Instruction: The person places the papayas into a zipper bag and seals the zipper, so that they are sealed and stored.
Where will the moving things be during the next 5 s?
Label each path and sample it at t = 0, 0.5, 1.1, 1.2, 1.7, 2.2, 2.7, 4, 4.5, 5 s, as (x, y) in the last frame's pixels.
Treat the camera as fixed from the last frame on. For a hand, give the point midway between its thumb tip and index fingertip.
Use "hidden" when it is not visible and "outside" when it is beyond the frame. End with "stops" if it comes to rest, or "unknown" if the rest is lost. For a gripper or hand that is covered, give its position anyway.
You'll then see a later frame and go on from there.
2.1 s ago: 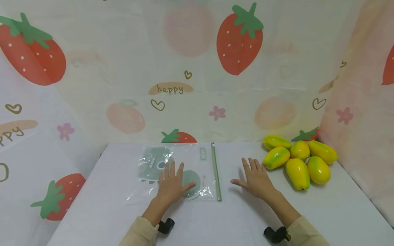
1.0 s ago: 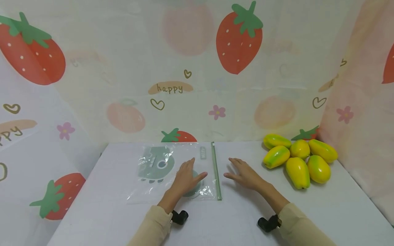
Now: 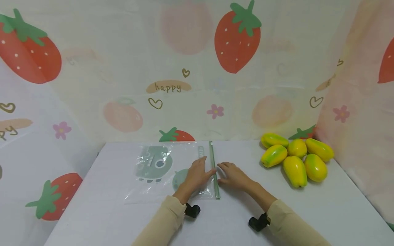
left hand: (207, 160) (209, 163) (209, 165) (209, 166) (210, 167) (208, 168) (206, 168) stops
right hand: (214, 169) (212, 171) (211, 172) (211, 172) (211, 173) (211, 174) (211, 174) (219, 164) (239, 152) (256, 150)

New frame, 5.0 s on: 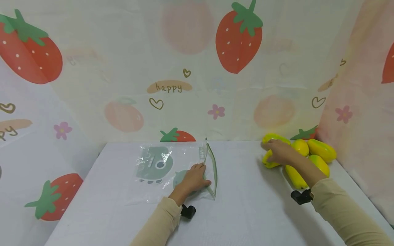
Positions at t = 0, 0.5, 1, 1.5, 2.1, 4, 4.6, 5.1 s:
yellow-green papaya: (273, 159) (275, 157) (273, 157) (272, 156) (264, 151) (241, 154) (231, 156) (224, 159)
right hand: (258, 151) (264, 153) (263, 154) (261, 154) (256, 150) (236, 149) (226, 150) (221, 152)

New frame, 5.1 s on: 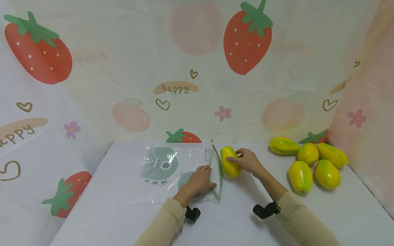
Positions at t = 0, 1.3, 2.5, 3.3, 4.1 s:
yellow-green papaya: (230, 162) (221, 163) (220, 164) (221, 164) (217, 162)
left hand: (210, 173) (210, 170) (208, 168) (206, 163) (207, 158)
right hand: (226, 154) (218, 157) stops

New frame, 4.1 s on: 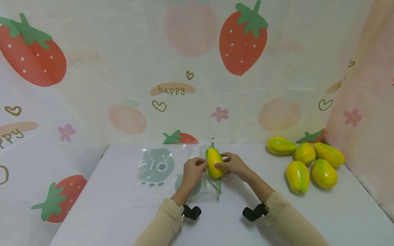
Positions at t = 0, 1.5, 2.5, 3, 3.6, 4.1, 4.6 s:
yellow-green papaya: (215, 163) (206, 159) (198, 159) stops
right hand: (214, 157) (209, 162) (219, 154) (234, 152) (259, 153) (278, 155) (288, 162)

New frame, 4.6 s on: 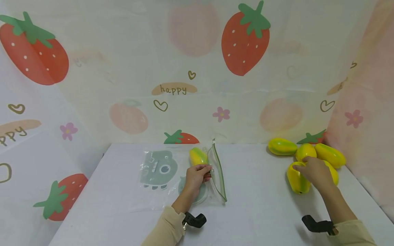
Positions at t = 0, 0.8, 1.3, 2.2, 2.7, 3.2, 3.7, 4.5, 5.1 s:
yellow-green papaya: (299, 178) (298, 177) (298, 178) (290, 173) (276, 167) (260, 163) (248, 161) (231, 163) (223, 167)
right hand: (290, 162) (289, 172) (289, 170) (282, 163) (269, 158) (254, 154) (243, 153) (227, 155) (220, 158)

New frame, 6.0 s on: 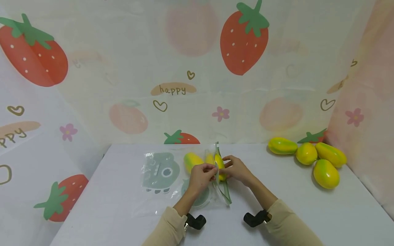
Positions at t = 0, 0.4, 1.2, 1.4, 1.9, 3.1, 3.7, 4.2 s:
yellow-green papaya: (216, 167) (213, 165) (204, 162) stops
right hand: (217, 162) (216, 162) (211, 163) (213, 162) (220, 159) (262, 145) (293, 147) (308, 153)

